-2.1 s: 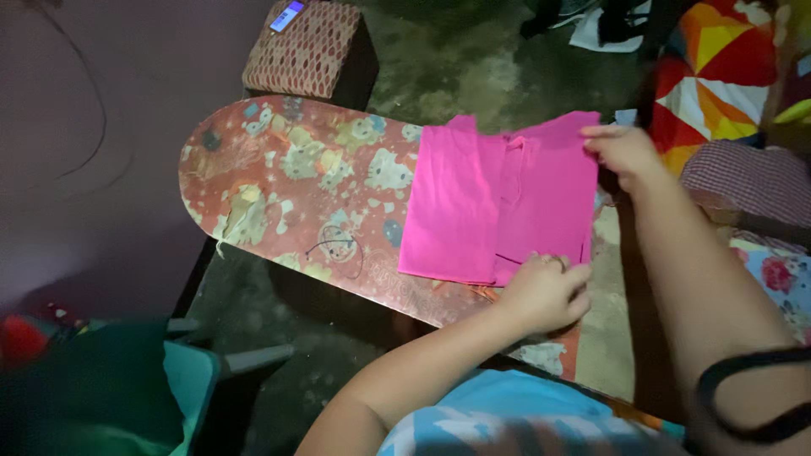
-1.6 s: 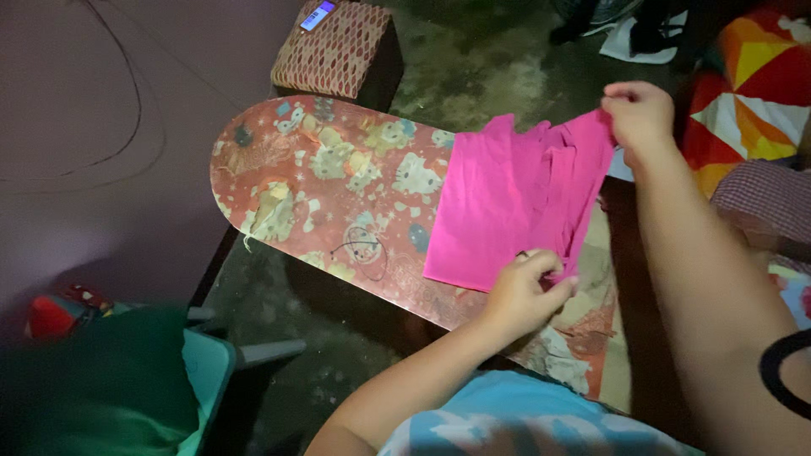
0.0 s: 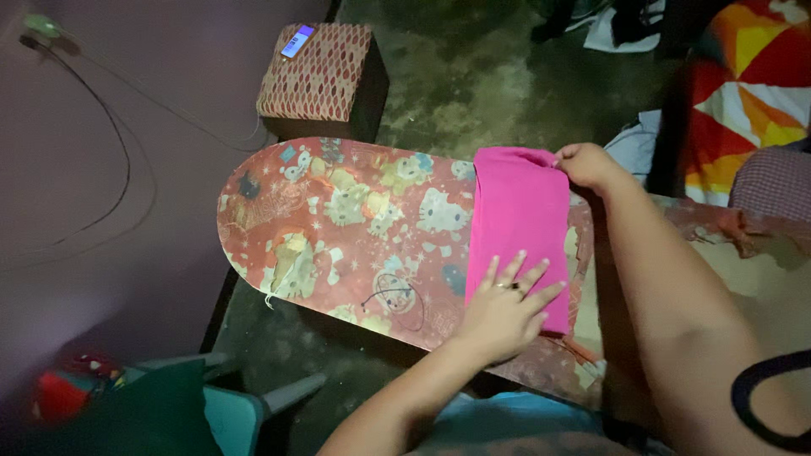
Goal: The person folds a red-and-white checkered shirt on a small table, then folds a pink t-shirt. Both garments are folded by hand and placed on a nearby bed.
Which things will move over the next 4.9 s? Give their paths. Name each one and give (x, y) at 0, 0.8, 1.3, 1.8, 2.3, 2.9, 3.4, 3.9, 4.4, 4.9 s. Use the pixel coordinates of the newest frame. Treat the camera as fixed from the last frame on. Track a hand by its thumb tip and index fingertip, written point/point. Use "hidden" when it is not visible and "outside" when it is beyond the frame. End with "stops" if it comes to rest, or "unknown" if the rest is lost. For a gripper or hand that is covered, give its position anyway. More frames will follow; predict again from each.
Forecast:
pink t-shirt: (520, 238) (524, 216) (527, 226) (521, 236) (537, 237) (532, 254) (565, 265) (584, 278) (557, 257) (513, 260)
left hand: (539, 319)/(556, 283) (551, 308)/(558, 263) (557, 304)/(563, 259) (512, 284)/(500, 249) (492, 297)/(477, 280) (517, 315)/(525, 295) (573, 329)/(570, 300) (534, 223)/(546, 220) (440, 232)/(429, 199) (456, 253)/(457, 214)
right hand: (552, 161)/(550, 164) (528, 109)/(531, 104) (501, 147)/(494, 148) (499, 159)/(500, 135) (492, 265)/(487, 229) (579, 319)/(579, 302) (634, 306)/(595, 287) (650, 351)/(651, 319) (681, 286)/(680, 268) (569, 245)/(577, 212)

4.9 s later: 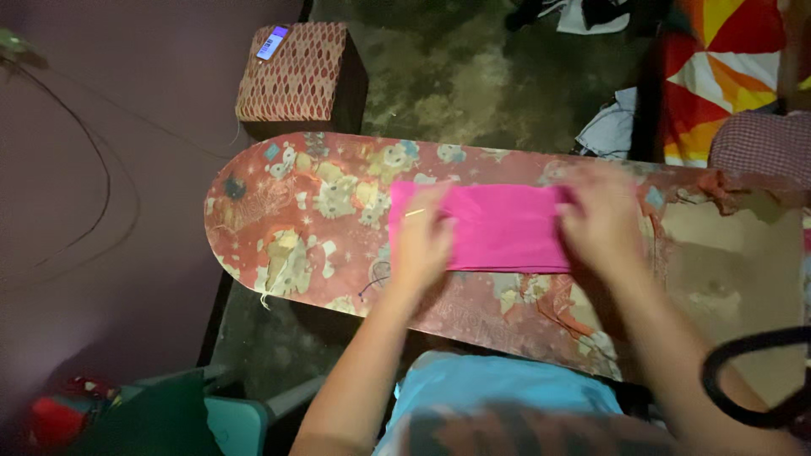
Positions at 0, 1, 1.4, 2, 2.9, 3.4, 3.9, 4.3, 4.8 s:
pink t-shirt: (507, 228) (510, 241) (536, 253) (481, 256) (483, 251) (506, 248) (515, 246) (513, 242) (525, 241)
left hand: (450, 226)/(448, 187) (422, 242)/(395, 217) (437, 251)/(396, 203) (441, 277)/(423, 219) (442, 260)/(426, 215) (483, 253)/(469, 211) (511, 254)/(516, 232) (508, 243)/(517, 235) (474, 201)/(521, 210)
right hand: (560, 209)/(566, 175) (596, 229)/(626, 214) (632, 229)/(653, 199) (484, 268)/(481, 213) (490, 263)/(514, 244) (519, 240)/(518, 242) (550, 222)/(544, 218) (515, 239)/(519, 239) (530, 279)/(543, 277)

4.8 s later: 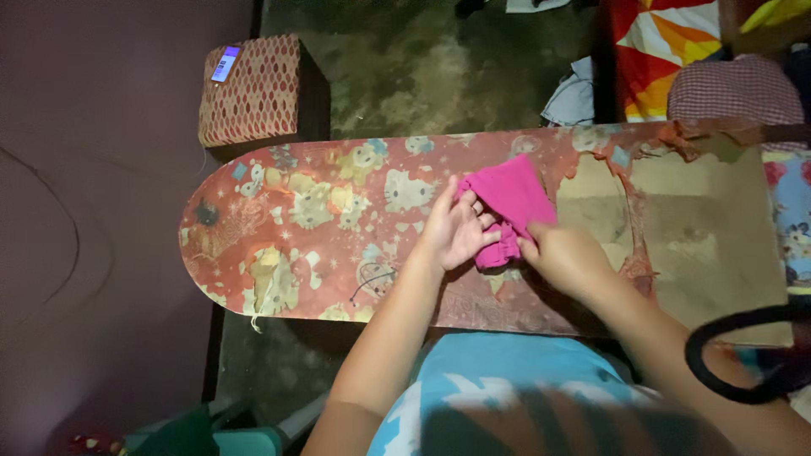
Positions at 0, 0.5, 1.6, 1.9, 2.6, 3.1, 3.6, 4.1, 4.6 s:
pink t-shirt: (507, 208) (505, 210) (498, 196) (494, 198) (505, 201) (508, 200) (513, 193) stops
left hand: (452, 176)/(498, 179) (471, 200)/(482, 190) (472, 233)/(456, 215) (454, 234)/(447, 218) (469, 235)/(463, 229) (545, 274)/(556, 251) (554, 245)/(543, 228) (547, 239)/(540, 221) (545, 240)/(534, 226)
right hand: (517, 243)/(530, 240) (499, 275)/(507, 271) (535, 216)/(546, 191) (545, 201)/(549, 190) (554, 220)/(559, 216) (562, 223)/(564, 213) (564, 226)/(566, 218) (564, 230)/(567, 223) (556, 237)/(555, 227)

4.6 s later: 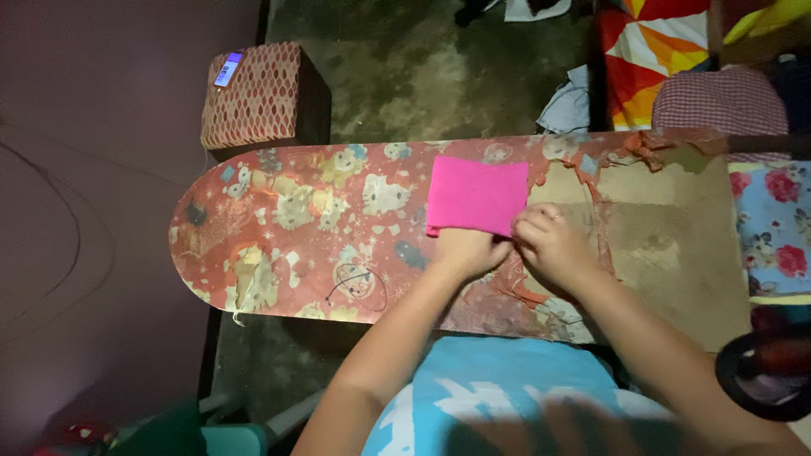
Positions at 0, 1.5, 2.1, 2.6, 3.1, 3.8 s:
pink t-shirt: (478, 196) (474, 190) (469, 189) (476, 209) (464, 214) (474, 211)
left hand: (507, 243)/(498, 229) (435, 228)/(433, 220) (438, 218)/(443, 195) (427, 171)/(421, 164) (459, 220)/(443, 182) (445, 208)/(439, 185)
right hand: (516, 240)/(514, 230) (488, 250)/(484, 235) (495, 231)/(502, 201) (501, 174)/(509, 164) (470, 214)/(479, 174) (499, 213)/(534, 182)

